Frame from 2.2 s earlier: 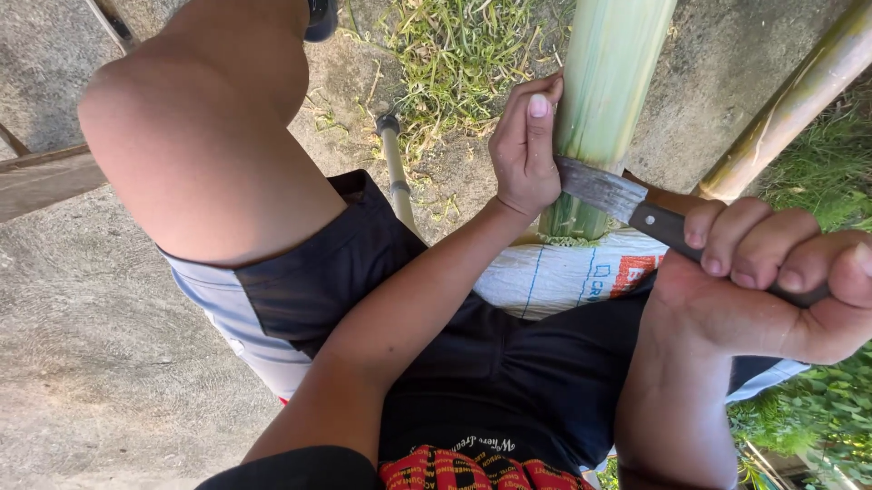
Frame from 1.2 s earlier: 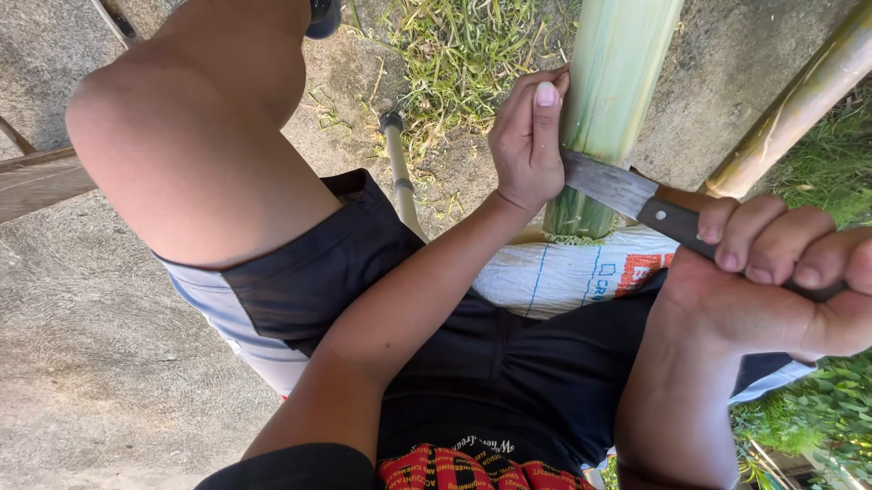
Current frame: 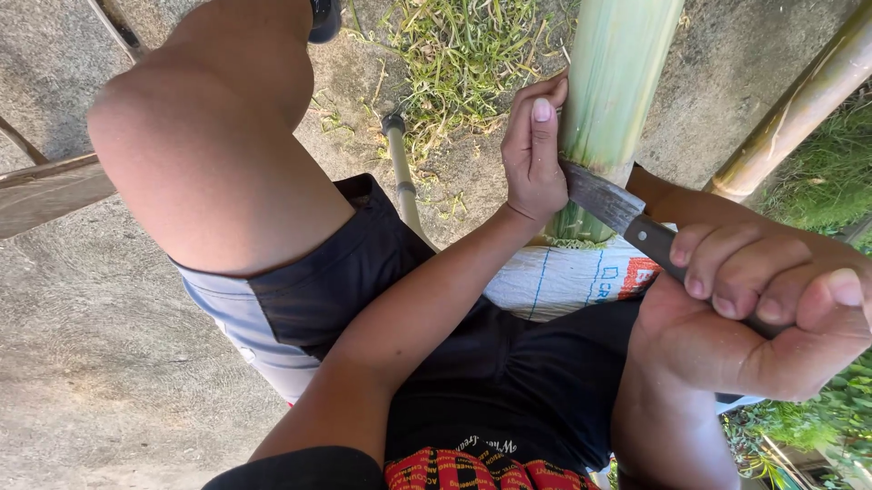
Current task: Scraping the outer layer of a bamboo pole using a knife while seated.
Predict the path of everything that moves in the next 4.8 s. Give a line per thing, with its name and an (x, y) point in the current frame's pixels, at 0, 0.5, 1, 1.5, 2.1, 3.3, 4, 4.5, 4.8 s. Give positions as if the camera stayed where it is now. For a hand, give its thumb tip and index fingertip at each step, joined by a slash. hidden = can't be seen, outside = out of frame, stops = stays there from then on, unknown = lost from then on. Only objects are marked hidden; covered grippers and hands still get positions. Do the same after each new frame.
knife with dark wooden handle: (635, 225) (627, 218) (610, 238) (607, 244) (651, 231) (654, 230) (655, 247) (648, 244) (650, 240)
left hand: (544, 106)/(569, 84) (539, 89)/(572, 74) (543, 121)/(567, 93) (552, 122)/(569, 98) (546, 121)/(573, 95) (554, 115)/(572, 96) (546, 129)/(574, 104) (553, 120)/(576, 102) (547, 105)/(573, 99)
right hand: (860, 296)/(766, 314) (807, 329)/(746, 330) (644, 323)/(706, 320) (627, 368)/(652, 342) (807, 312)/(776, 313) (816, 311)/(776, 309) (804, 352)/(770, 343) (763, 355)/(741, 346) (757, 340)/(738, 335)

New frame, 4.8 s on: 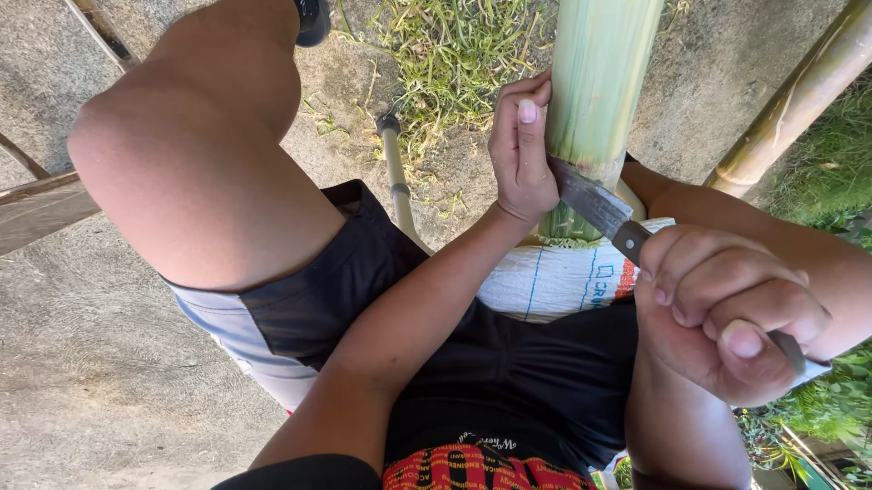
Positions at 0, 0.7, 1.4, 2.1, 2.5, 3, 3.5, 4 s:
knife with dark wooden handle: (623, 231) (630, 234) (624, 231) (630, 240) (644, 241) (664, 227) (661, 225) (664, 217)
left hand: (523, 97)/(552, 89) (524, 109)/(552, 87) (528, 103)/(555, 80) (517, 112)/(545, 91) (527, 130)/(541, 90) (536, 131)/(551, 91) (534, 125)/(543, 90) (531, 111)/(546, 80)
right hand: (729, 330)/(714, 326) (766, 340)/(735, 338) (755, 342)/(727, 340) (760, 346)/(735, 340) (825, 325)/(776, 323) (865, 288)/(817, 294) (855, 290)/(811, 295) (845, 301)/(795, 300)

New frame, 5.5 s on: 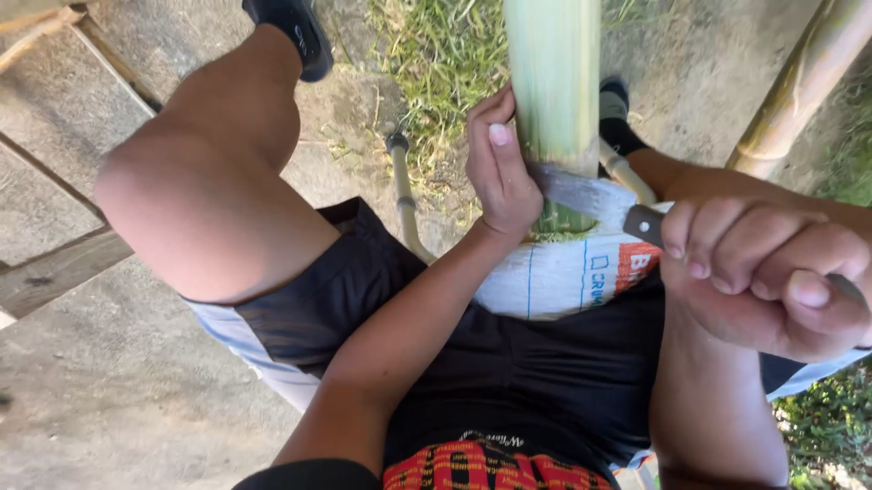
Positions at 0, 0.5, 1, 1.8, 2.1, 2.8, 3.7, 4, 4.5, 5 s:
knife with dark wooden handle: (631, 218) (620, 220) (625, 223) (630, 222) (645, 209) (644, 208) (650, 202) (654, 193) (656, 174) (660, 167)
left hand: (498, 132)/(513, 99) (499, 125)/(513, 97) (500, 131)/(510, 101) (496, 131)/(508, 103) (504, 123)/(515, 105) (508, 125)/(512, 102) (513, 123)/(515, 97) (521, 113)/(519, 97) (522, 112)/(517, 92) (499, 118)/(508, 81)
right hand: (805, 284)/(766, 287) (786, 287)/(755, 293) (804, 294)/(768, 296) (817, 283)/(775, 286) (849, 247)/(794, 254) (856, 234)/(788, 254) (860, 232)/(805, 245) (871, 200)/(801, 221) outside/(815, 187) outside/(839, 173)

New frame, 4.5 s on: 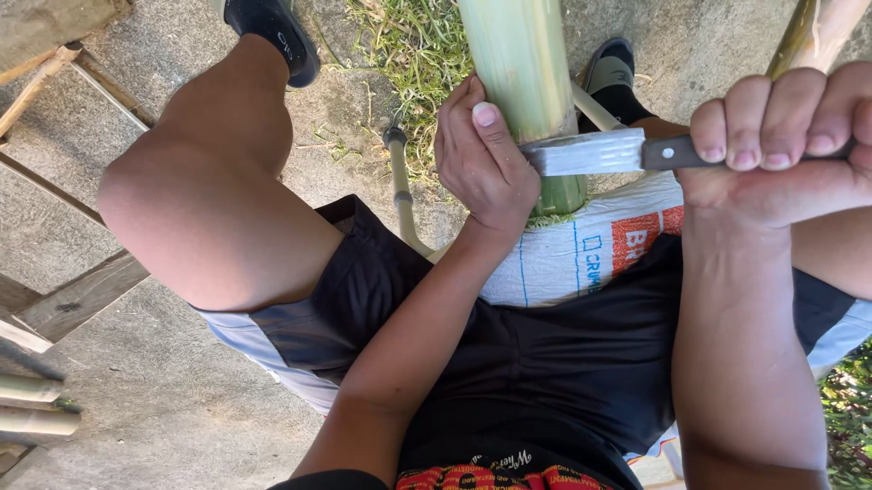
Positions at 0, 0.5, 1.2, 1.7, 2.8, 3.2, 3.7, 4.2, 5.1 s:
knife with dark wooden handle: (643, 152) (633, 149) (624, 174) (623, 186) (604, 204) (599, 203) (615, 180) (595, 216) (590, 224)
left hand: (487, 105)/(484, 83) (465, 114)/(475, 73) (475, 123)/(485, 75) (474, 122)/(492, 99) (471, 121)/(488, 109) (472, 121)/(489, 112) (456, 123)/(481, 104) (465, 122)/(484, 107) (471, 124)/(472, 80)
right hand: outside/(812, 153) outside/(822, 140) (848, 162)/(797, 192) (846, 194)/(790, 219) (799, 231)/(757, 245) (791, 243)/(753, 255) (825, 191)/(781, 221) (784, 270)/(743, 282) (758, 317)/(724, 314)

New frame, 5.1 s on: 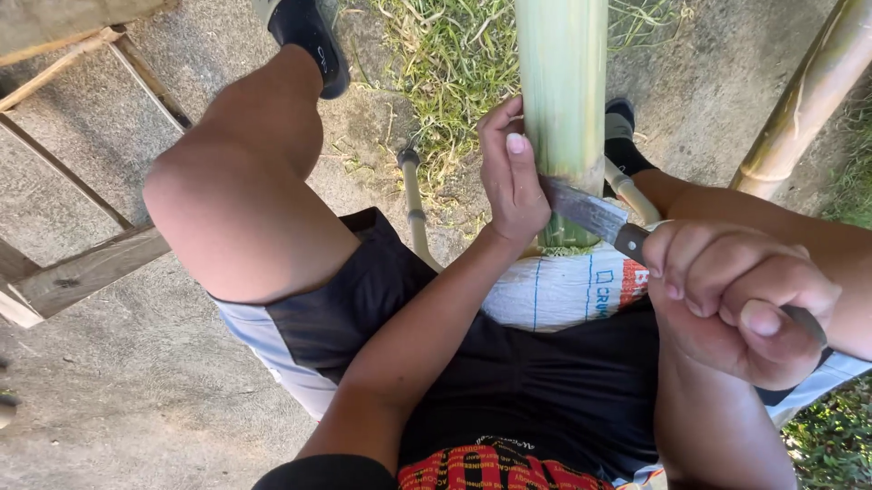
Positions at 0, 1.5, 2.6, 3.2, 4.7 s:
knife with dark wooden handle: (621, 234) (620, 214) (652, 202) (675, 205) (670, 205)
left hand: (517, 138)/(519, 100) (514, 115)/(514, 85) (515, 128)/(514, 87) (525, 133)/(524, 85) (510, 126)/(504, 87)
right hand: (768, 322)/(736, 322) (775, 278)/(742, 290) (846, 232)/(800, 250) outside/(826, 275) (864, 257)/(807, 275)

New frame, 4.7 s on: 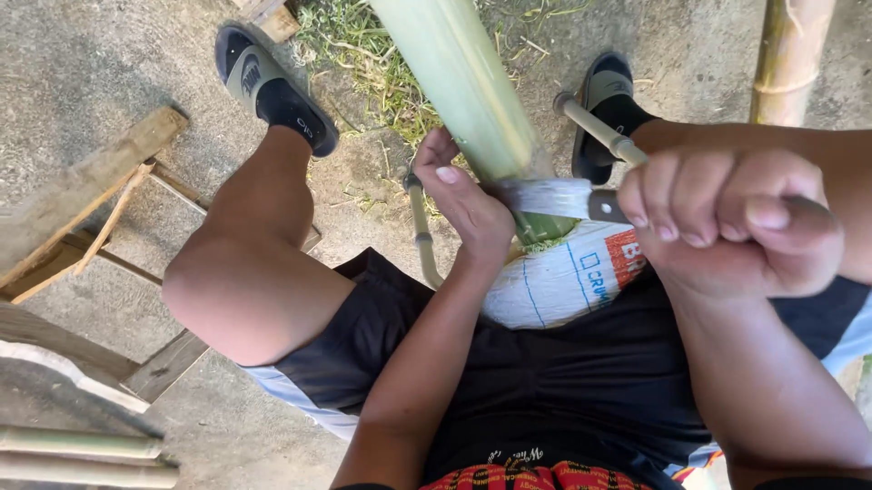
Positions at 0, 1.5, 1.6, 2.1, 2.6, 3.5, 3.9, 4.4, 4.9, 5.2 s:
knife with dark wooden handle: (590, 203) (576, 177) (577, 195) (562, 211) (563, 230) (559, 203) (558, 147) (561, 155) (786, 75) (796, 83)
left hand: (447, 166)/(440, 128) (426, 116)/(404, 79) (430, 138)/(416, 96) (447, 151)/(436, 113) (450, 161)/(436, 122) (435, 151)/(413, 113) (413, 96)/(382, 58) (414, 92)/(370, 55) (391, 133)/(376, 103) (475, 144)/(484, 141)
right hand: (772, 210)/(738, 236) (755, 188)/(730, 209) (745, 210)/(725, 228) (712, 235)/(692, 250) (708, 246)/(692, 262) (716, 203)/(696, 222) (741, 140)/(710, 170) (753, 159)/(713, 190) outside outside

